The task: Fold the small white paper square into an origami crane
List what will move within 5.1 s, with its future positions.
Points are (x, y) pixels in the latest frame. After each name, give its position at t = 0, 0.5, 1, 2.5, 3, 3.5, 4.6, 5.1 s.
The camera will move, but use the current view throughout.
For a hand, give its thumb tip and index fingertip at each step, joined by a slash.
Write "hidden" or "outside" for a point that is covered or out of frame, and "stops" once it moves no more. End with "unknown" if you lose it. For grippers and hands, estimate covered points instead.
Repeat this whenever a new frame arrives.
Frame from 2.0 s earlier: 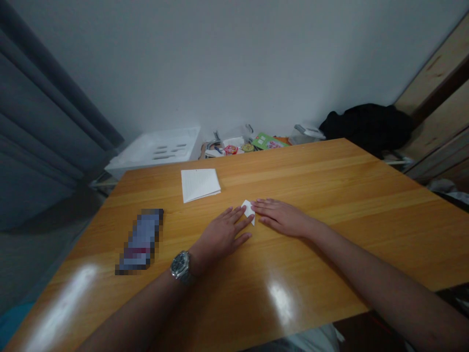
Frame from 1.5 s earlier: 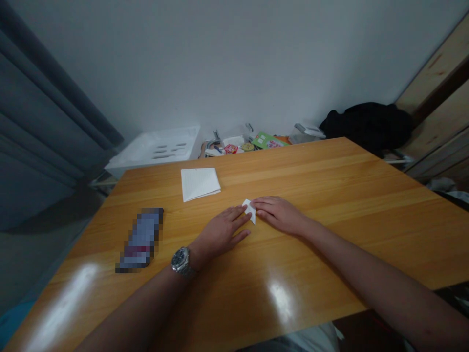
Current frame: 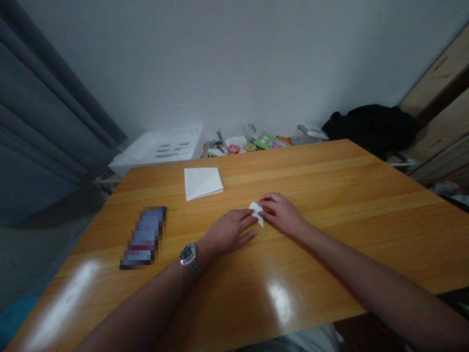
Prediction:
left hand: (256, 235)/(259, 221) (251, 218)/(252, 209) (251, 211)/(248, 212) (251, 210)/(248, 212) (252, 212)/(250, 212) (252, 211)/(248, 208) (252, 212)/(248, 209) (251, 211)/(251, 211)

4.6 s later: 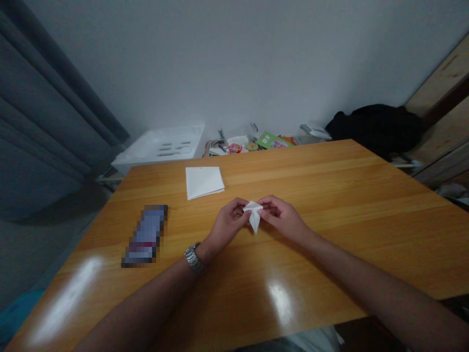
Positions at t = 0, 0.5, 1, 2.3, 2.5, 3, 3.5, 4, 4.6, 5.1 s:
right hand: (260, 211)/(257, 207) (260, 211)/(258, 210) (260, 212)/(260, 210) (258, 213)/(258, 216) (259, 212)/(259, 214) (258, 213)/(259, 216) (261, 213)/(256, 216) (263, 206)/(254, 208) (260, 212)/(256, 217) (260, 211)/(257, 215)

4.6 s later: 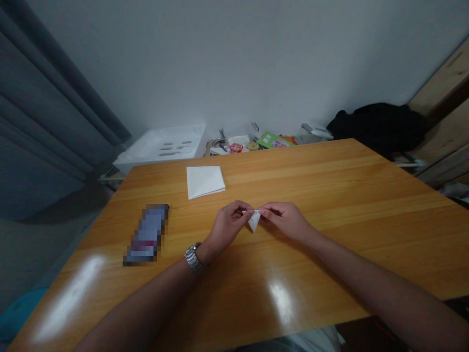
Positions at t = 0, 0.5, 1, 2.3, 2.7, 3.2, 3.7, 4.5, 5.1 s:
left hand: (253, 211)/(252, 213) (253, 210)/(254, 212) (254, 213)/(255, 214) (252, 220)/(249, 218) (251, 221)/(250, 217) (252, 221)/(253, 210) (250, 214)/(249, 215) (247, 220)/(251, 211) (250, 220)/(254, 218)
right hand: (261, 211)/(257, 217) (261, 211)/(258, 214) (259, 213)/(259, 218) (259, 214)/(260, 215) (260, 214)/(261, 214) (261, 220)/(256, 213) (261, 222)/(256, 213) (264, 219)/(263, 218) (261, 230)/(257, 227)

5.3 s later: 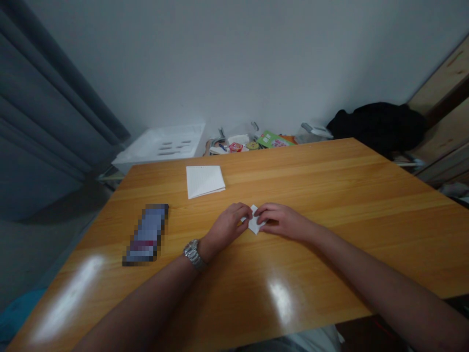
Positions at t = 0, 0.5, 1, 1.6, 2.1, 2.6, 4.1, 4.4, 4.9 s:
left hand: (251, 221)/(253, 219) (250, 221)/(252, 219) (250, 221)/(252, 219) (250, 221)/(253, 219) (251, 221)/(253, 219) (253, 227)/(255, 218) (250, 218)/(251, 216) (251, 215)/(250, 217) (249, 206)/(249, 204)
right hand: (261, 229)/(258, 228) (259, 233)/(260, 227) (259, 234)/(258, 227) (260, 234)/(258, 227) (260, 232)/(257, 229) (260, 228)/(261, 226) (261, 216)/(259, 219) (258, 213)/(260, 215) (257, 213)/(257, 206)

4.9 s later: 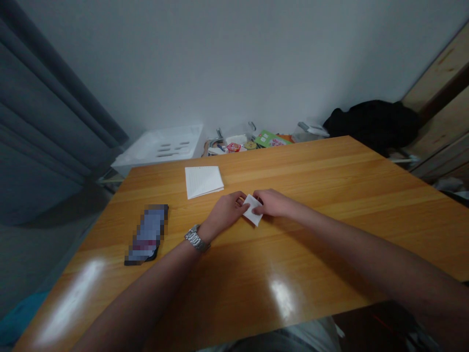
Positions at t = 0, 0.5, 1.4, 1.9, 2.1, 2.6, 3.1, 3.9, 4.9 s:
small folded white origami paper: (252, 210) (251, 208) (251, 217) (251, 221) (251, 219) (251, 215) (253, 217) stops
left hand: (247, 204)/(248, 203) (245, 202)/(249, 194) (243, 213)/(247, 209) (250, 211)/(251, 212) (249, 211)/(251, 211) (249, 212)/(250, 207) (251, 208)/(251, 206) (252, 209)/(250, 211) (251, 209)/(248, 212)
right hand: (255, 211)/(255, 204) (254, 212)/(257, 205) (257, 216)/(252, 207) (254, 214)/(251, 207) (257, 213)/(253, 208) (259, 210)/(257, 208) (259, 216)/(258, 210) (260, 209)/(260, 212) (262, 207)/(259, 215)

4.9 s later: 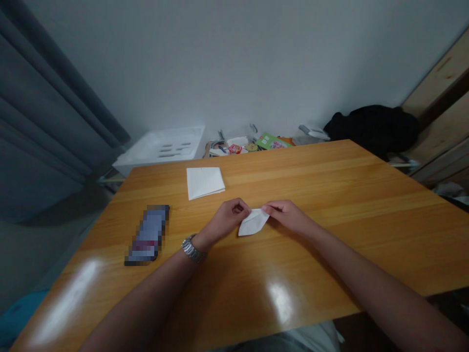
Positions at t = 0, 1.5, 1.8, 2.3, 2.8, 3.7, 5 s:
left hand: (252, 210)/(249, 214) (247, 204)/(248, 203) (247, 205)/(250, 204) (248, 205)/(249, 202) (253, 209)/(251, 205) (254, 206)/(253, 209) (248, 201)/(249, 206)
right hand: (263, 209)/(260, 217) (260, 215)/(259, 215) stops

